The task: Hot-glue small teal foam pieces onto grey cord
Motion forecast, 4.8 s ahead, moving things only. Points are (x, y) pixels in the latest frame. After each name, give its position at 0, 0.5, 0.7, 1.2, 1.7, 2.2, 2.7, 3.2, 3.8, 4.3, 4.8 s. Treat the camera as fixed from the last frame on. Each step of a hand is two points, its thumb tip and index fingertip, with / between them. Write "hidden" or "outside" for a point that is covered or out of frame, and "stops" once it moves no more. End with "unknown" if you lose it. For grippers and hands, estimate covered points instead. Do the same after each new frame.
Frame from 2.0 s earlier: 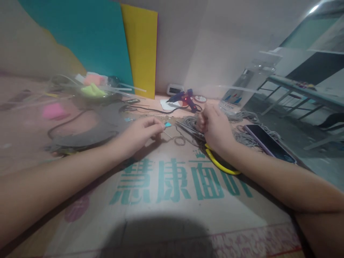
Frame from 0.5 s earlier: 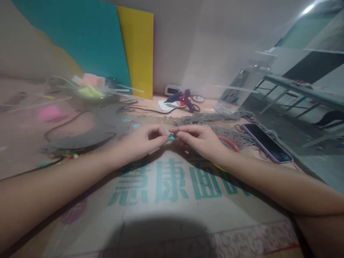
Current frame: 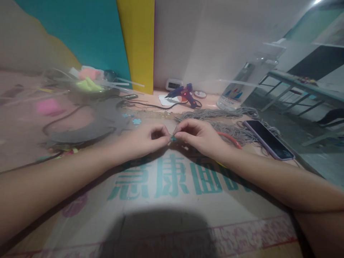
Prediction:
small teal foam piece: (173, 139) (175, 139) (176, 135) (174, 137) (173, 137) (172, 139) (175, 136) (171, 136) (170, 138) (174, 130) (172, 131)
length of grey cord: (175, 132) (175, 130) (176, 131) (176, 131) (175, 130) (174, 130) (176, 132) (176, 133) (174, 142) (176, 137) (176, 133)
left hand: (170, 140)/(167, 144) (173, 139)/(169, 144) (173, 133)/(171, 139) (171, 137)/(169, 140) (171, 139)/(169, 139) (171, 137)/(168, 141) (174, 134)/(171, 140) (173, 130)/(168, 139) (173, 131)/(168, 139) stops
right hand: (174, 135)/(177, 135) (173, 134)/(175, 137) (175, 130)/(178, 134) (173, 132)/(176, 135) (171, 135)/(174, 137) (172, 134)/(173, 137) (174, 130)/(178, 136) (179, 123)/(183, 141) (172, 135)/(171, 139) (174, 130)/(177, 136) (177, 126)/(177, 136)

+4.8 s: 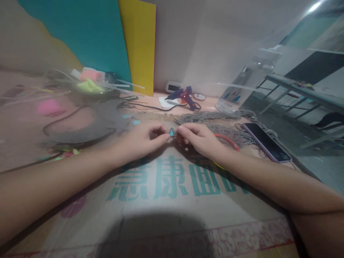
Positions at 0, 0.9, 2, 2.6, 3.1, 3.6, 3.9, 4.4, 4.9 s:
length of grey cord: (175, 135) (174, 142) (173, 143) (175, 140) (176, 136) (175, 136) (175, 139) (175, 139) (172, 137)
left hand: (171, 135)/(167, 142) (170, 140)/(166, 143) (169, 138)/(166, 141) (170, 138)/(168, 140) (165, 123)/(167, 125) (168, 129)/(166, 136) (170, 132)/(166, 137) (170, 131)/(167, 136) (167, 128)/(164, 134)
right hand: (176, 128)/(177, 138) (173, 136)/(174, 139) (173, 136)/(170, 126) (173, 135)/(175, 138) (174, 131)/(177, 135) (174, 129)/(174, 137) (172, 132)/(173, 134) (173, 132)/(176, 135) (171, 136)/(171, 137)

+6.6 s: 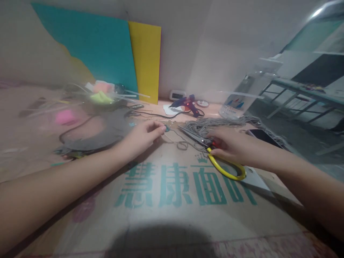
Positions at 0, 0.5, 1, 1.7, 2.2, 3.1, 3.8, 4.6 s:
small teal foam piece: (167, 129) (165, 126) (167, 127) (167, 128) (170, 134) (170, 133) (171, 136) (171, 132)
length of grey cord: (182, 145) (182, 145) (180, 144) (180, 146) (181, 145) (180, 145) (175, 147) (163, 169)
scissors with red and yellow handles: (210, 147) (208, 145) (227, 119) (213, 130) (210, 134) (208, 134) (208, 136) (216, 134)
left hand: (167, 128)/(163, 134) (165, 126)/(161, 130) (167, 126)/(161, 133) (168, 127)/(162, 135) (171, 134)/(167, 137) (170, 132)/(165, 136) (172, 135)/(168, 138) (170, 131)/(165, 137)
right hand: (210, 150)/(208, 142) (214, 151)/(209, 145) (219, 126)/(217, 112) (220, 131)/(214, 123) (215, 134)/(209, 128) (204, 141)/(208, 129) (203, 143)/(209, 131) (207, 142)/(215, 134)

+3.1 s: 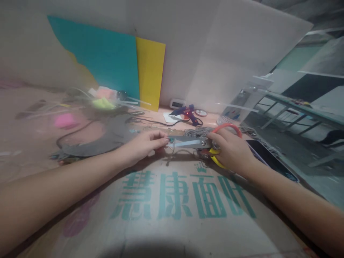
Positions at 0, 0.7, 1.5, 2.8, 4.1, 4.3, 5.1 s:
small teal foam piece: (171, 141) (172, 144) (171, 140) (175, 148) stops
length of grey cord: (180, 153) (175, 155) (164, 177) stops
scissors with red and yellow handles: (207, 143) (207, 145) (216, 144) (214, 159) stops
left hand: (170, 140)/(165, 144) (173, 144)/(168, 146) (171, 140)/(165, 146) (174, 147)/(171, 149) (173, 147)/(170, 153) (174, 149)/(171, 155) (174, 151)/(171, 150)
right hand: (203, 150)/(207, 139) (202, 152)/(208, 141) (206, 151)/(213, 144) (177, 147)/(178, 151) (179, 142)/(179, 149) (176, 148)/(178, 151) (176, 148)/(178, 153)

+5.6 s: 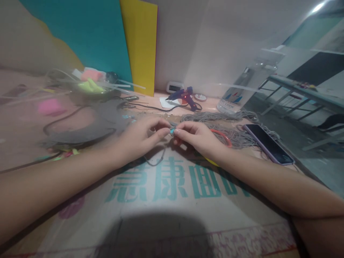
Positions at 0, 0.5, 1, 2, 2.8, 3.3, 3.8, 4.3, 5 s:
small teal foam piece: (172, 131) (171, 130) (172, 133) (167, 126) stops
blue hot glue gun: (183, 95) (183, 95) (183, 95) (183, 95) (183, 96) (211, 99) (209, 125) (207, 129) (206, 131)
left hand: (170, 131)/(169, 131) (170, 134)/(166, 139) (171, 133)/(167, 134) (167, 126)/(164, 132) stops
right hand: (172, 133)/(175, 137) (174, 126)/(176, 135) (171, 133)/(173, 136) (191, 113)/(191, 117) (184, 107)/(186, 104) (199, 109)/(196, 110) (197, 133)/(195, 132) (194, 138)/(199, 139) (193, 137)/(201, 139)

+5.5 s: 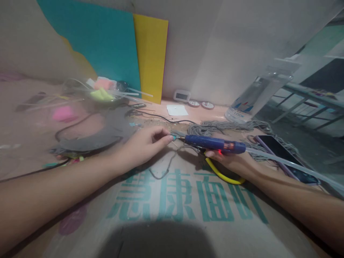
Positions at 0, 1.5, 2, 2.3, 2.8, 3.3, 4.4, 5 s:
small teal foam piece: (174, 138) (176, 145) (177, 145) (178, 144) (169, 129) (170, 132) (171, 134) (174, 146)
blue hot glue gun: (216, 145) (220, 133) (206, 119) (199, 112) (191, 103) stops
left hand: (172, 137)/(169, 142) (174, 145)/(173, 148) (175, 145)/(173, 149) (174, 144)/(173, 148) (169, 129)/(163, 137) (169, 131)/(165, 139) (170, 135)/(163, 143) (173, 148)/(169, 154)
right hand: (200, 151)/(211, 153) (210, 138)/(208, 140) unknown

